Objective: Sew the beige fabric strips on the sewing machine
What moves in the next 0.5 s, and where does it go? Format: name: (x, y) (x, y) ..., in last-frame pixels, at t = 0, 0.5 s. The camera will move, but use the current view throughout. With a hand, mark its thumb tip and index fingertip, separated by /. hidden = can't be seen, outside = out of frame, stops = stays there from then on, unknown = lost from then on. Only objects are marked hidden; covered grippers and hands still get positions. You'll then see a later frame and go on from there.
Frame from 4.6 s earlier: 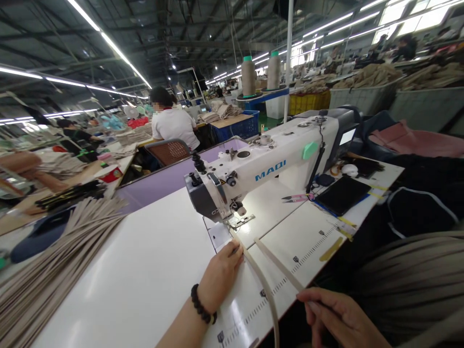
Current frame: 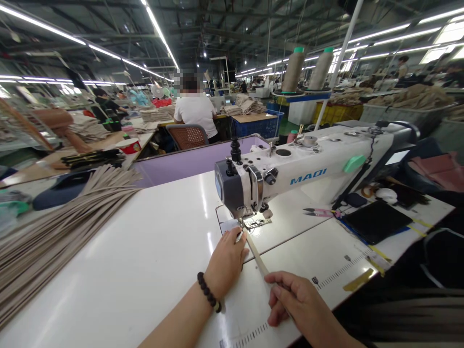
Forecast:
beige fabric strip: (261, 265) (277, 276)
left hand: (244, 247)/(250, 236) (228, 226)/(237, 225)
right hand: (269, 282)/(264, 281) (306, 226)/(293, 220)

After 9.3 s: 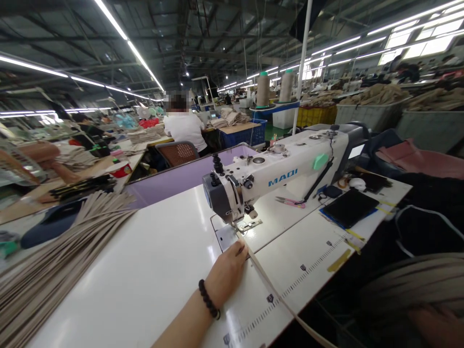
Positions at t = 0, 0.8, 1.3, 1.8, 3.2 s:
beige fabric strip: (272, 287) (273, 284) (272, 281) (267, 276) (240, 239)

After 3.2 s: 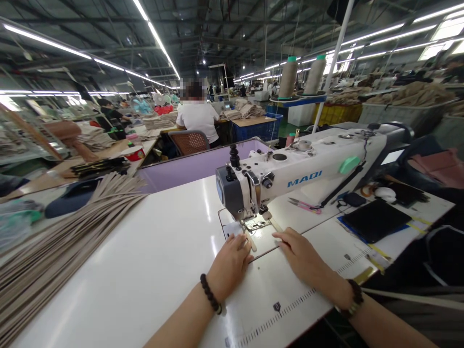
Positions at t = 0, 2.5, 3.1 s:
beige fabric strip: (249, 239) (209, 197) (201, 203)
beige fabric strip: (388, 295) (374, 267) (381, 270)
left hand: (250, 254)/(255, 248) (225, 224)/(229, 229) (227, 236)/(231, 239)
right hand: (280, 240)/(271, 236) (258, 225)/(260, 226) (259, 225)/(261, 226)

